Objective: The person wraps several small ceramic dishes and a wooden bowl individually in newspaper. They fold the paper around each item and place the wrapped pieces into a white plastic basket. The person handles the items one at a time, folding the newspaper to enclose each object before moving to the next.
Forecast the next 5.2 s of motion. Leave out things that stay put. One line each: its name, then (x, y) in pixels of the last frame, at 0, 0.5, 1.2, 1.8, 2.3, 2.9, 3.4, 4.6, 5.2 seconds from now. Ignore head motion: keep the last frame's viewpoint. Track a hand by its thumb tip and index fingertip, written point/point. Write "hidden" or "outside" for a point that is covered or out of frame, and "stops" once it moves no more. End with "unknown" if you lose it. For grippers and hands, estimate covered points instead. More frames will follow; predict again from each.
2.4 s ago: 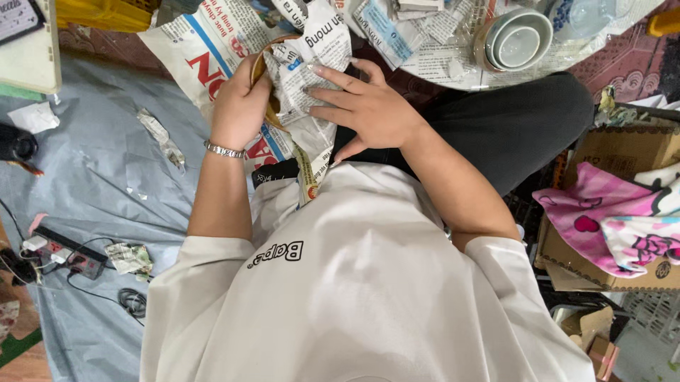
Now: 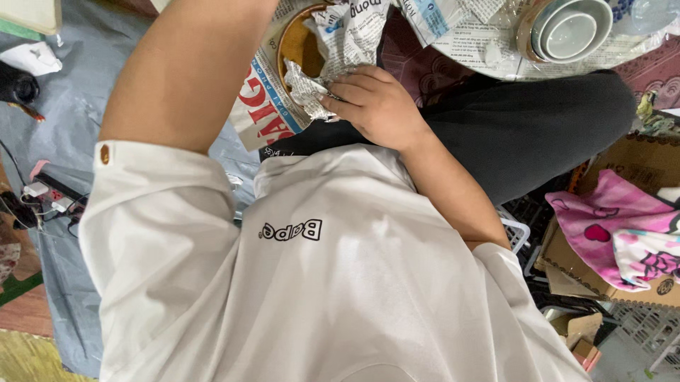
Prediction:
brown wooden bowl: (308, 48) (305, 48) (317, 63) (319, 53) (321, 45) (323, 68) hidden hidden hidden
newspaper sheet with red SAIGON lettering: (266, 95) (266, 95) (266, 95) (266, 95) (272, 76) (296, 83) (340, 76) (346, 70) (328, 68)
crumpled newspaper piece with black print: (340, 48) (333, 49) (348, 54) (338, 54) (347, 56) (342, 62) hidden hidden hidden
right hand: (342, 110)/(322, 97) (338, 111)/(320, 98) (342, 113)/(326, 102) (340, 108)/(352, 75) (374, 85)/(345, 51) (354, 113)/(340, 90) (346, 107)/(350, 81) (344, 99)/(330, 74) (341, 109)/(320, 105)

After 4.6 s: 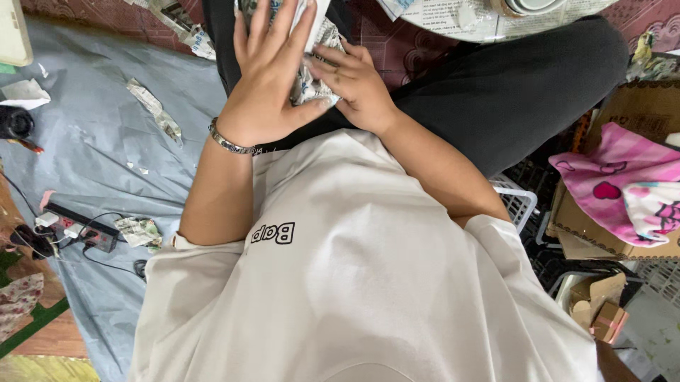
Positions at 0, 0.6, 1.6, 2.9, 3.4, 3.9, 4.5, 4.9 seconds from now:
newspaper sheet with red SAIGON lettering: (311, 58) (293, 59) (301, 77) (314, 64) (292, 78) (311, 85) (314, 84) (330, 71)
left hand: (328, 98)/(307, 8) (280, 55)/(233, 1) (294, 86)/(279, 78) (327, 132)/(304, 71) (290, 61)/(284, 21) (330, 74)/(328, 48) (327, 65)/(338, 45) (333, 71)/(334, 42)
right hand: (328, 90)/(308, 66) (325, 100)/(303, 99) (323, 106)/(305, 109) (339, 136)/(318, 86) (312, 151)/(298, 107) (316, 154)/(309, 106) (307, 136)/(308, 111) (279, 114)/(293, 86)

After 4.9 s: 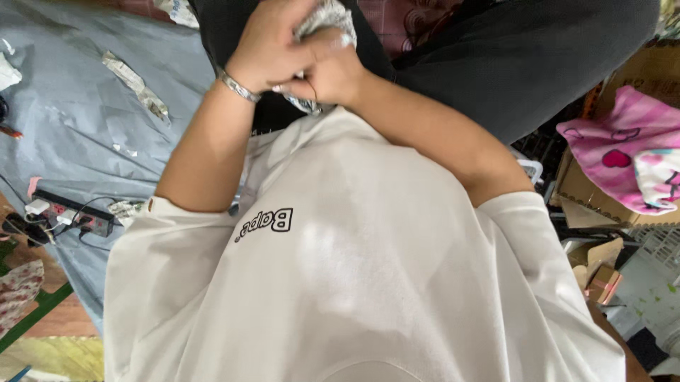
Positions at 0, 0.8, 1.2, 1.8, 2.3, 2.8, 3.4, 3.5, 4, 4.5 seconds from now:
newspaper sheet with red SAIGON lettering: (324, 37) (327, 56) (341, 47) (340, 65) (338, 54) (346, 60) (340, 75) (339, 76) (333, 89) (337, 75)
left hand: (328, 37)/(327, 3) (323, 36)/outside (342, 21)/(361, 10) (345, 10)/(369, 37) (369, 19)/(370, 37) (384, 22)/(400, 8) (396, 38)/(363, 36) (394, 38)/(362, 39) (351, 48)/(351, 38) (346, 34)/(352, 15)
right hand: (272, 88)/(285, 56) (328, 130)/(341, 109) (284, 106)/(322, 108) (283, 77)/(304, 112) (292, 95)/(313, 108) (322, 115)/(333, 91) (293, 88)/(285, 45) (294, 84)/(287, 40) (352, 77)/(364, 63) (354, 78)/(353, 69)

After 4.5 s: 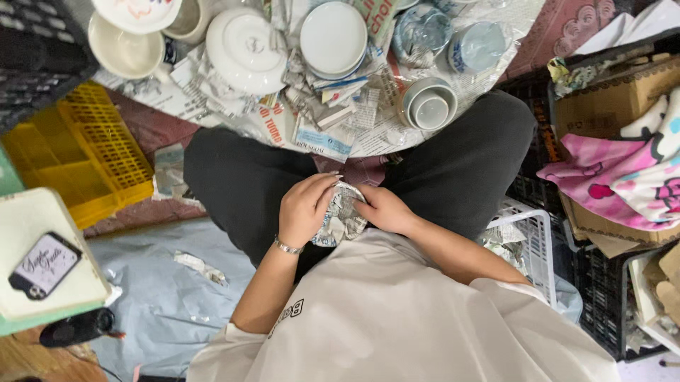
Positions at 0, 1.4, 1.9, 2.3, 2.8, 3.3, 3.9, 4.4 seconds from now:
stack of small white saucers: (334, 39) (334, 39) (334, 39) (334, 39) (334, 39) (335, 30) (339, 14) (335, 21)
newspaper sheet with blue Khai pha headline: hidden hidden hidden hidden hidden hidden (326, 83) (308, 97)
left hand: (334, 191)/(333, 177) (349, 143)/(359, 136) (353, 150)/(361, 142) (338, 141)/(342, 131) (331, 82)/(322, 49) (341, 109)/(300, 49) (328, 110)/(303, 47) (279, 103)/(274, 91)

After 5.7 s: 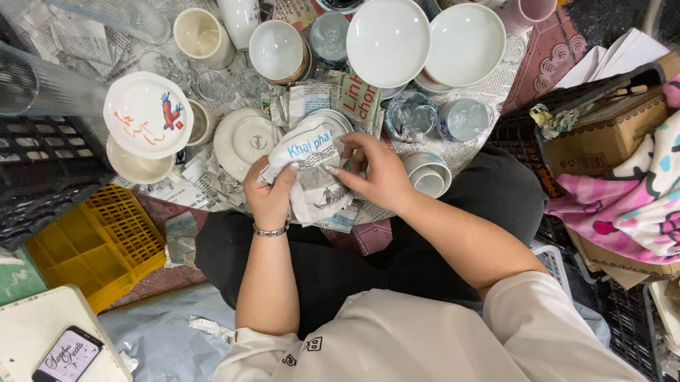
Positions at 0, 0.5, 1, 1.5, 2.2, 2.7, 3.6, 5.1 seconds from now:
newspaper sheet with blue Khai pha headline: (311, 170) (302, 169) (325, 167) (320, 166) (346, 159) (338, 152) (346, 201) (223, 215)
left hand: (289, 167)/(285, 159) (266, 173)/(276, 159) (311, 190)/(309, 182) (267, 173)/(267, 158) (325, 187)/(287, 148) (305, 195)/(305, 184) (327, 193)/(278, 135) (304, 194)/(306, 189)
right hand: (338, 174)/(345, 144) (332, 214)/(321, 142) (322, 206)/(335, 126) (343, 158)/(337, 146) (400, 171)/(381, 119) (387, 149)/(375, 127) (395, 165)/(377, 152) unknown

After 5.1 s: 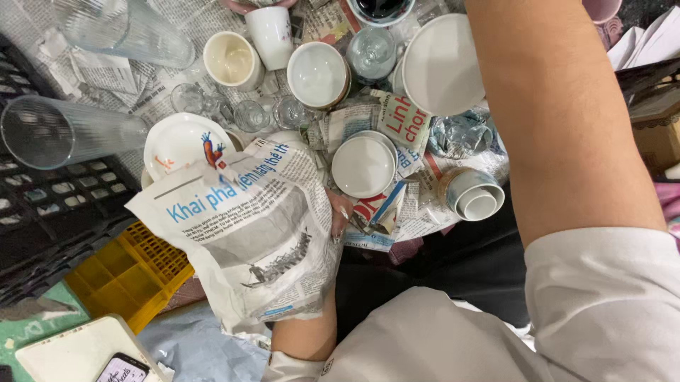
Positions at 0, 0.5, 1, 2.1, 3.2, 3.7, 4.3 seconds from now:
newspaper sheet with blue Khai pha headline: (250, 228) (234, 221) (256, 232) (299, 271) (328, 251) (366, 289) (348, 282)
glossy black ceramic dish: hidden hidden hidden (359, 255) (337, 264) (339, 279) (333, 284)
left hand: (329, 202)/(330, 196) (319, 190)/(320, 184) (290, 200)/(287, 193) (303, 278)/(296, 262) (361, 303)/(317, 276) (355, 302)/(337, 282) (353, 305)/(337, 287)

